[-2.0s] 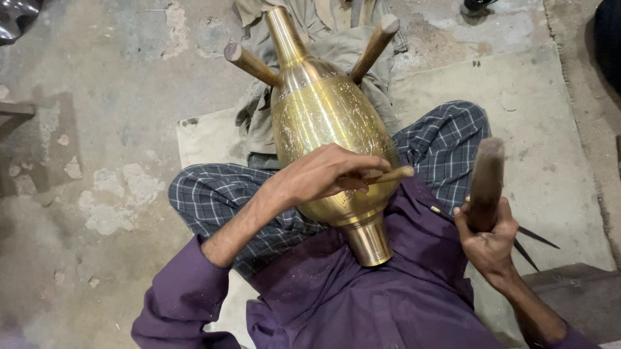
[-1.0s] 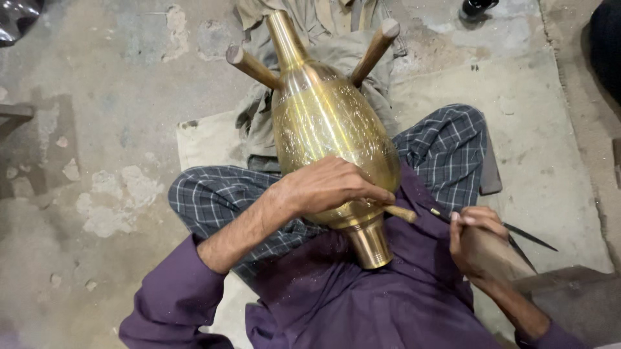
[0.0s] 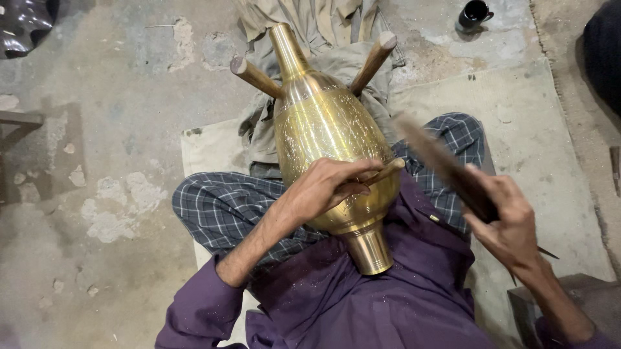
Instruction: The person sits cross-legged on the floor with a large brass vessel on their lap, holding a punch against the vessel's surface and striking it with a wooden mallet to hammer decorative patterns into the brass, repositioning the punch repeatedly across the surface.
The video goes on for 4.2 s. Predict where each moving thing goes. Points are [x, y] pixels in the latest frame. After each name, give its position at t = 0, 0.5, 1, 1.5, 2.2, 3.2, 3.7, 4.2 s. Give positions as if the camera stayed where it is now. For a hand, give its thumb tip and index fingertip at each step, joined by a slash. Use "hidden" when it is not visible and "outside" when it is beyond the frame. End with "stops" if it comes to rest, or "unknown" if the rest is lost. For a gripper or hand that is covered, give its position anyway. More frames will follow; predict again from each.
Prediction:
small metal punch: [384, 171] [387, 175] [385, 178] [385, 179] [390, 187] [381, 176] [374, 176] [349, 165]
wooden mallet stick: [452, 173] [463, 177] [481, 181] [492, 178] [483, 187] [447, 177] [457, 168] [451, 131]
left hand: [366, 189]/[385, 161] [365, 191]/[385, 162] [364, 195]/[384, 166] [362, 194]/[383, 166] [364, 198]/[388, 177] [358, 194]/[380, 164] [355, 193]/[371, 167] [346, 183]/[343, 155]
right hand: [463, 209]/[474, 166] [479, 199]/[489, 166] [480, 206]/[500, 169] [481, 207]/[502, 166] [469, 209]/[494, 172] [470, 210]/[463, 172] [482, 185]/[475, 156] [479, 142]/[447, 116]

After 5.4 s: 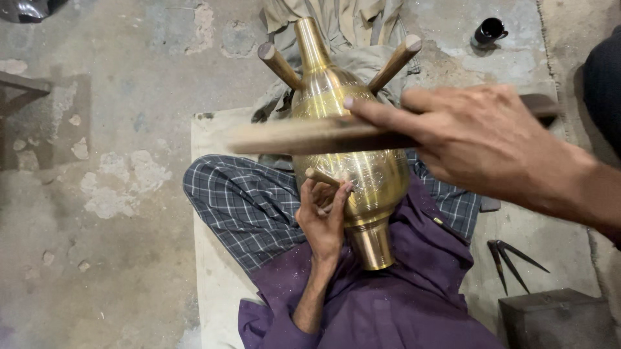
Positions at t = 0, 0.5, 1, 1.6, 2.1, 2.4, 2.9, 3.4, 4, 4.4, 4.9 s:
small metal punch: [326, 179] [325, 178] [321, 183] [330, 173] [338, 166] [360, 167] [388, 175] [386, 180] [382, 168] [371, 172] [388, 197]
wooden mallet stick: [388, 131] [428, 115] [386, 127] [438, 120] [453, 135] [462, 148] [450, 184] [447, 186] [459, 190] [447, 189] [453, 194]
left hand: [344, 186]/[331, 175] [344, 182]/[327, 174] [340, 185]/[324, 178] [344, 182]/[330, 166] [349, 183]/[336, 157] [354, 187]/[357, 161] [365, 194]/[386, 167] [364, 194]/[386, 167] [368, 186]/[389, 162] [358, 192]/[374, 162] [361, 195]/[387, 186]
right hand: [420, 135]/[378, 112] [443, 123]/[395, 107] [415, 133]/[368, 103] [436, 127]/[391, 113] [469, 136]/[426, 114] [479, 161]/[460, 126] [462, 202]/[452, 168] [465, 201]/[465, 176] [473, 218]/[479, 185] [454, 223]/[465, 185] [456, 224]/[472, 186]

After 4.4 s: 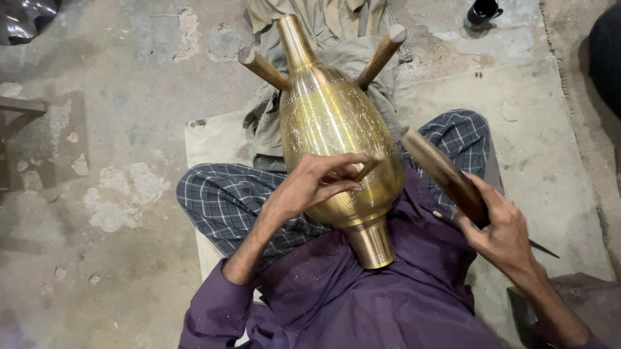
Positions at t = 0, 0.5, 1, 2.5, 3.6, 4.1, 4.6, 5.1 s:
small metal punch: [368, 168] [387, 192] [380, 180] [372, 179] [381, 182] [390, 191] [388, 191] [392, 213]
wooden mallet stick: [448, 178] [455, 182] [471, 189] [476, 180] [502, 179] [462, 204] [486, 201] [450, 227]
left hand: [356, 188]/[370, 157] [360, 191]/[385, 180] [357, 194]/[379, 167] [354, 194]/[369, 171] [360, 194]/[379, 171] [363, 199]/[386, 180] [363, 201]/[386, 179] [357, 207]/[391, 201]
right hand: [458, 213]/[467, 173] [460, 213]/[474, 174] [471, 207]/[486, 173] [485, 200]/[483, 178] [481, 213]/[496, 182] [475, 225]/[478, 200] [475, 216]/[498, 194] [452, 215]/[461, 202]

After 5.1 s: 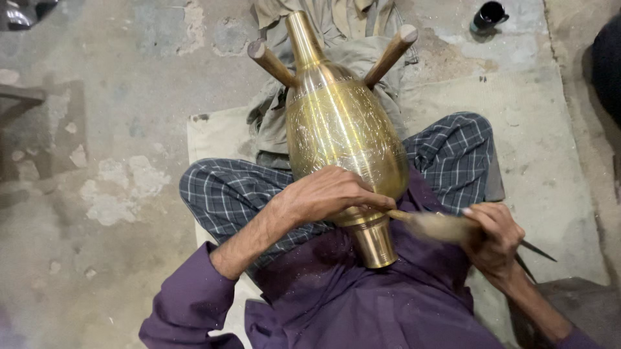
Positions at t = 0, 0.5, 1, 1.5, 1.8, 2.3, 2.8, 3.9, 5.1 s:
small metal punch: [394, 213] [363, 168] [377, 176] [395, 205] [397, 220] [375, 174] [377, 180] [373, 176] [260, 139]
wooden mallet stick: [450, 229] [466, 184] [457, 169] [513, 222] [454, 246] [456, 184] [468, 168] [469, 162] [432, 143]
left hand: [359, 207]/[393, 201] [355, 189]/[368, 161] [362, 193]/[380, 171] [362, 212]/[393, 194] [360, 206]/[394, 206] [363, 194]/[374, 164] [365, 196]/[376, 168] [362, 195]/[368, 167] [247, 116]/[264, 123]
right hand: [452, 218]/[462, 204] [458, 211]/[473, 182] [463, 212]/[476, 171] [469, 215]/[492, 197] [457, 224]/[464, 211] [464, 216]/[469, 178] [479, 189]/[482, 155] [496, 173]/[492, 138] [407, 152]/[395, 118]

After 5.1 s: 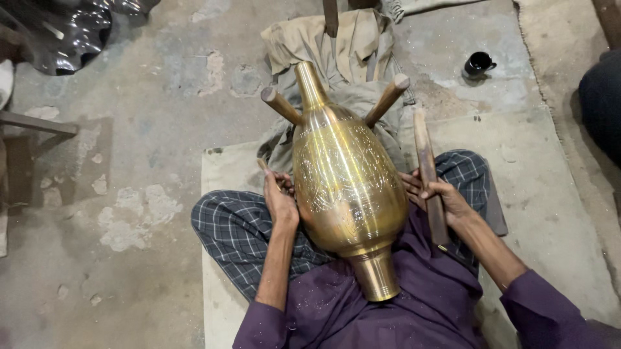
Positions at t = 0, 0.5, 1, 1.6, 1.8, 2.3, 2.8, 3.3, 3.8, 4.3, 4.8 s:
small metal punch: [268, 172] [272, 169] [279, 174] [268, 173] [267, 173] [284, 173] [271, 172] [275, 176] [253, 171] [343, 170] [357, 169]
wooden mallet stick: [430, 177] [410, 171] [419, 171] [410, 172] [411, 171] [434, 167] [416, 179] [413, 180] [466, 168] [445, 165] [434, 180]
left hand: [257, 150]/[273, 157] [261, 143]/[277, 153] [279, 157]/[292, 157] [262, 150]/[276, 153] [260, 155]/[275, 157] [288, 157]/[300, 155] [266, 151]/[289, 153] [266, 151]/[281, 158] [255, 159]/[262, 152] [351, 187]/[335, 152] [363, 192]/[355, 157]
right hand: [407, 186]/[394, 154] [386, 174]/[369, 154] [392, 183]/[383, 164] [389, 180]/[373, 160] [386, 181]/[371, 158] [413, 187]/[386, 151] [388, 186]/[377, 169] [385, 193]/[378, 174] [432, 195]/[437, 139] [421, 201]/[427, 185] [435, 220]/[442, 178]

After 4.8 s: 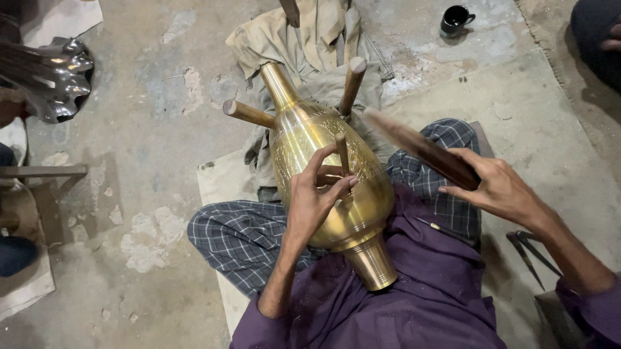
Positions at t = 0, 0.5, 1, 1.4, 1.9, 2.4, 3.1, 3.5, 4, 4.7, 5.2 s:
small metal punch: [343, 157] [352, 159] [353, 158] [357, 160] [359, 157] [363, 160] [295, 150] [344, 164] [357, 163] [363, 164] [371, 169]
wooden mallet stick: [429, 152] [425, 152] [428, 160] [458, 138] [456, 133] [455, 136] [478, 134] [478, 130] [440, 109] [434, 107] [441, 113]
left hand: [353, 179]/[340, 145] [357, 180]/[349, 151] [357, 182]/[351, 152] [359, 183]/[354, 154] [361, 181]/[357, 151] [364, 182]/[360, 153] [312, 167]/[292, 142] [351, 186]/[341, 156] [359, 186]/[354, 155] [361, 187]/[360, 155] [366, 190]/[369, 160]
right hand: [436, 193]/[437, 149] [442, 184]/[437, 144] [456, 185]/[431, 146] [474, 164]/[447, 124] [475, 157]/[454, 120] [482, 160]/[461, 123] [477, 174]/[479, 145] [418, 177]/[427, 170] [434, 174]/[440, 155] [441, 164]/[442, 140] [447, 170]/[448, 136]

